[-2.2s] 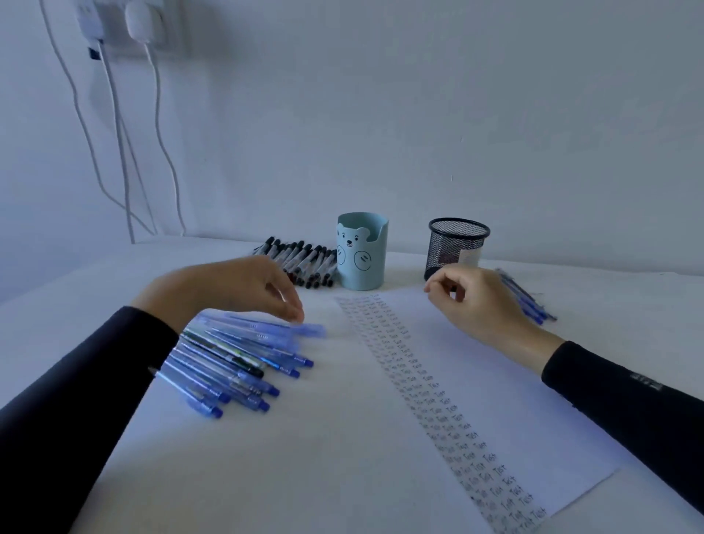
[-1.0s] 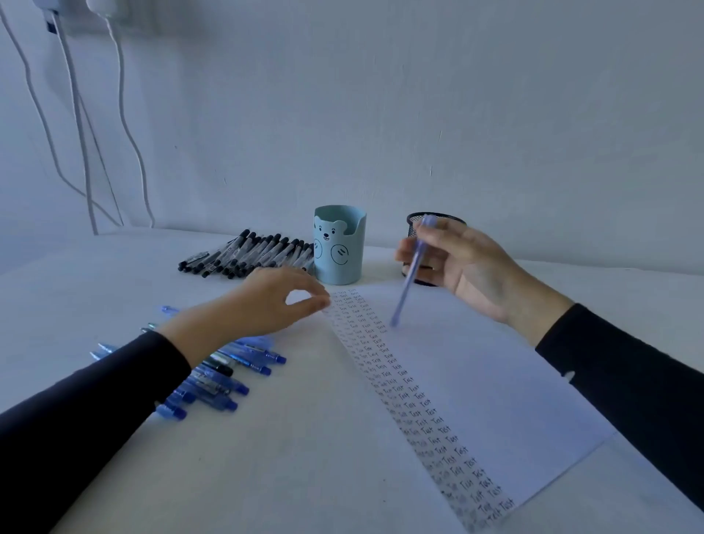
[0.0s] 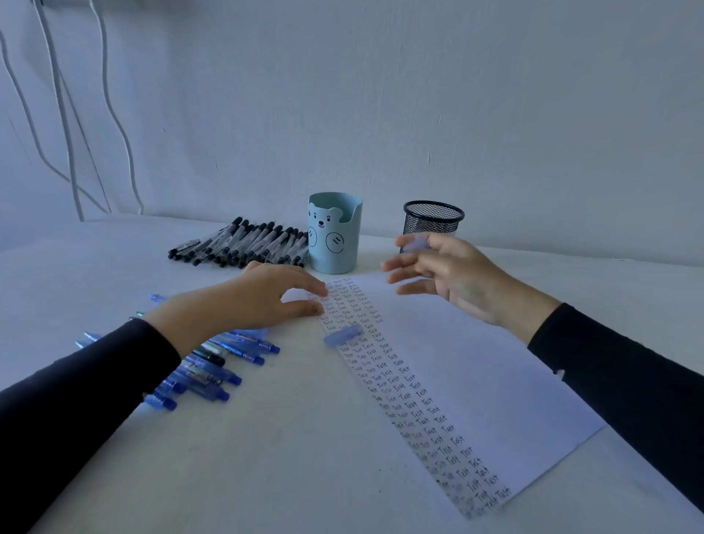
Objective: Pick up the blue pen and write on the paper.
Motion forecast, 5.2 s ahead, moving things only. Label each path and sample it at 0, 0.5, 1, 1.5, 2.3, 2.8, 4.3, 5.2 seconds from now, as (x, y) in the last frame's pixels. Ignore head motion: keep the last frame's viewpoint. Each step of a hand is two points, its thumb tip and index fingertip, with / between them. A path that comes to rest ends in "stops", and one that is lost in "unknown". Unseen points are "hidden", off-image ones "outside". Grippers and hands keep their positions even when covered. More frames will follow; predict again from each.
translucent blue stick pen: (416, 244) (430, 273) (417, 273) (415, 274) (419, 271) (427, 268) (403, 307) (405, 244)
translucent blue pen cap: (343, 336) (343, 336) (343, 336) (343, 336) (343, 336) (343, 336) (343, 336) (388, 203)
left hand: (329, 308)/(335, 295) (334, 317)/(344, 301) (334, 316)/(343, 300) (335, 317)/(344, 301) (336, 317)/(345, 301) (335, 317)/(345, 301) (334, 317)/(345, 300) (315, 298)/(336, 299)
right hand: (410, 259)/(395, 249) (367, 285)/(383, 306) (369, 294)/(391, 314) (368, 297)/(392, 316) (373, 297)/(395, 314) (380, 282)/(396, 306) (403, 306)/(379, 306) (407, 247)/(383, 240)

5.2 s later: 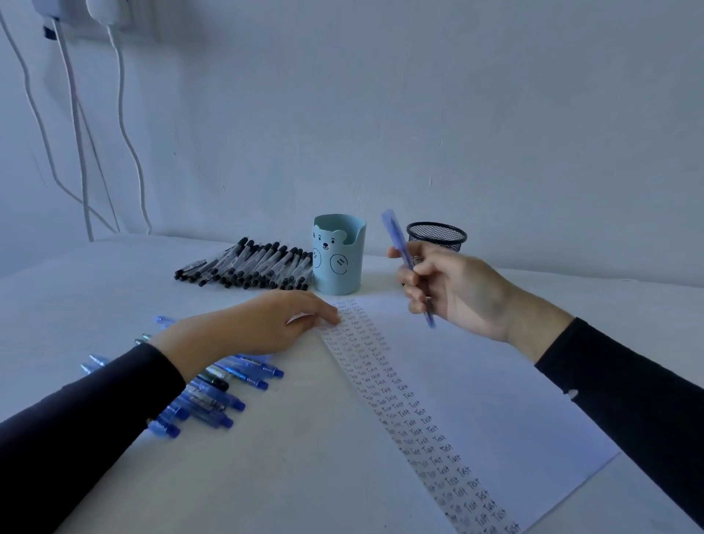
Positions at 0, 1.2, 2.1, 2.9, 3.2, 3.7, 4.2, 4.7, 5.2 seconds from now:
translucent blue stick pen: (409, 268) (516, 287) (513, 305) stops
translucent blue stick pen: hidden hidden (205, 332) (306, 335) (389, 292) (385, 343) (430, 299) (441, 299) (426, 298)
translucent blue pen cap: (393, 227) (511, 278) (497, 286) stops
translucent blue pen cap: hidden hidden (248, 338) (334, 342) (412, 255) (350, 347) (342, 352) stops
left hand: (320, 319)/(340, 320) (322, 323)/(344, 322) (261, 335)/(265, 330) (312, 289)/(322, 287) (307, 303)/(326, 306) (330, 331)/(341, 316) (332, 335)/(342, 315) stops
right hand: (411, 269)/(388, 263) (507, 289)/(518, 296) (396, 310)/(376, 310) (337, 354)/(337, 331) (410, 240)/(411, 247) (357, 347)/(343, 342) (426, 273)/(396, 263) (386, 299)/(384, 310) (379, 320)/(402, 337)

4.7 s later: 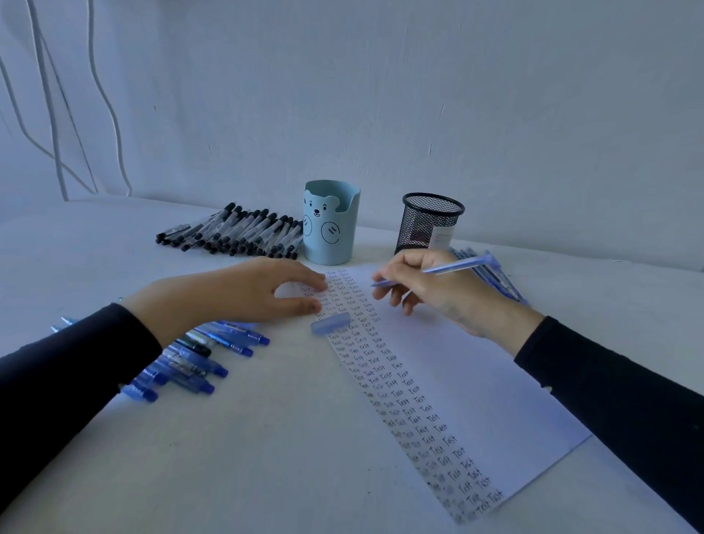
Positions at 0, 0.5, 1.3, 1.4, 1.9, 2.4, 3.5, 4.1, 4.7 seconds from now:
translucent blue stick pen: (435, 271) (420, 270) (420, 270) (419, 271) (420, 268) (435, 264) (372, 310) (367, 342) (398, 267)
translucent blue pen cap: (330, 324) (330, 324) (330, 324) (330, 324) (330, 324) (330, 324) (330, 324) (340, 352) (371, 235)
right hand: (377, 271)/(376, 281) (369, 292)/(393, 310) (369, 294)/(393, 310) (369, 295)/(393, 311) (373, 295)/(398, 309) (374, 271)/(392, 296) (365, 308)/(344, 301) (357, 288)/(339, 295) (382, 241)/(374, 264)

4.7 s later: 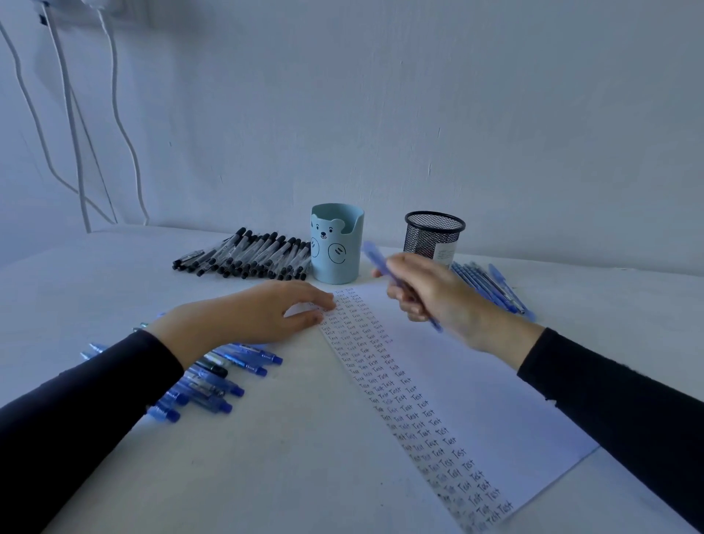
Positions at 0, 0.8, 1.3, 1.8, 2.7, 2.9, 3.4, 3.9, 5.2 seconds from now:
translucent blue stick pen: (403, 285) (499, 261) (493, 273) (485, 290) stops
translucent blue stick pen: hidden (225, 337) (225, 337) (214, 326) (345, 305) (420, 291) (386, 331) (401, 296) (416, 290)
translucent blue pen cap: (375, 255) (479, 242) (472, 255) (462, 271) hidden hidden hidden hidden hidden
translucent blue pen cap: hidden hidden (254, 339) (258, 330) (384, 288) (411, 240) (350, 339) (349, 361) (349, 361)
left hand: (321, 316)/(339, 307) (322, 317)/(340, 307) (317, 302)/(331, 290) (265, 330)/(265, 326) (290, 285)/(324, 285) (321, 315)/(333, 308) (326, 318)/(336, 301) (328, 320)/(338, 301) (335, 329)/(350, 311)
right hand: (386, 260)/(379, 283) (503, 249)/(491, 241) (445, 270)/(445, 276) (393, 306)/(396, 313) (377, 294)/(379, 295) (402, 238)/(402, 250) (352, 336)/(335, 326) (415, 296)/(396, 293) (369, 311)/(395, 327)

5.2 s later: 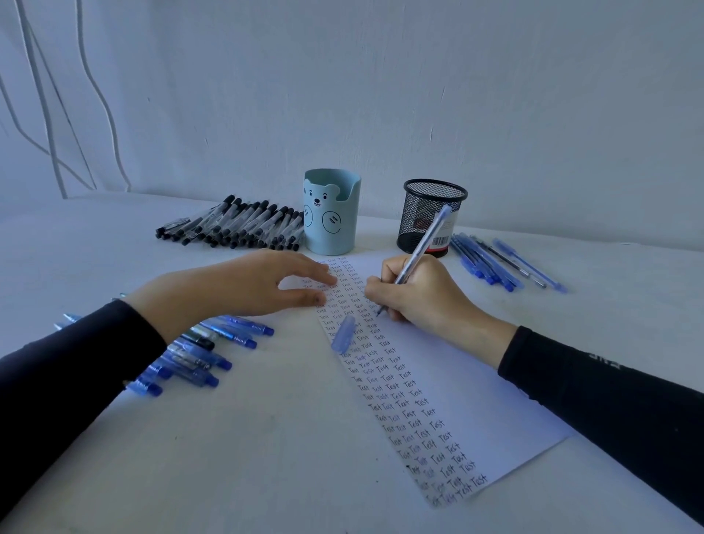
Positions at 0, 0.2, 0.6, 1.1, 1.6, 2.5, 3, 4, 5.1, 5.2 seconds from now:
translucent blue stick pen: (416, 259) (418, 257) (416, 258) (418, 258) (419, 256) (424, 315) (386, 294) (422, 223) (493, 252) (491, 251)
translucent blue pen cap: (343, 335) (343, 335) (343, 335) (343, 335) (343, 335) (343, 335) (343, 335) (421, 175) (474, 238) (472, 238)
right hand: (365, 283)/(392, 299) (366, 282)/(395, 298) (366, 285)/(396, 299) (368, 285)/(399, 298) (372, 281)/(396, 298) (393, 303)/(396, 294) (378, 299)/(365, 297) (421, 210)/(410, 207) (508, 249)/(509, 257) (501, 248)/(510, 260)

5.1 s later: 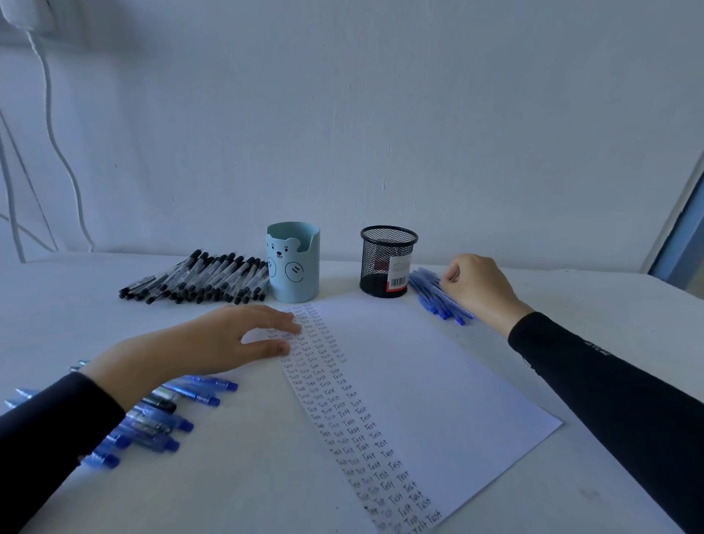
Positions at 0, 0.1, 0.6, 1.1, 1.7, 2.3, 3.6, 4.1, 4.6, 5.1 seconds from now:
blue retractable pen: hidden hidden hidden (181, 375) (204, 372) (228, 336) (373, 261) (399, 281) (382, 300) (383, 304)
bunch of blue pens: (146, 415) (146, 415) (146, 415) (146, 415) (151, 405) (202, 360) (143, 352) stops
left hand: (288, 350)/(307, 331) (289, 350)/(307, 331) (290, 349)/(306, 332) (244, 344)/(254, 339) (165, 398)/(201, 348) (212, 322)/(227, 318) (307, 337)/(301, 297) (310, 354)/(311, 318) (314, 364)/(311, 317) (315, 366)/(312, 317)
right hand: (459, 285)/(461, 292) (453, 285)/(460, 295) (463, 284)/(458, 294) (360, 314)/(347, 317) (354, 326)/(342, 334) (354, 324)/(341, 331) (385, 240)/(387, 245) (404, 217)/(378, 251) (363, 297)/(336, 305) (337, 331)/(359, 348)

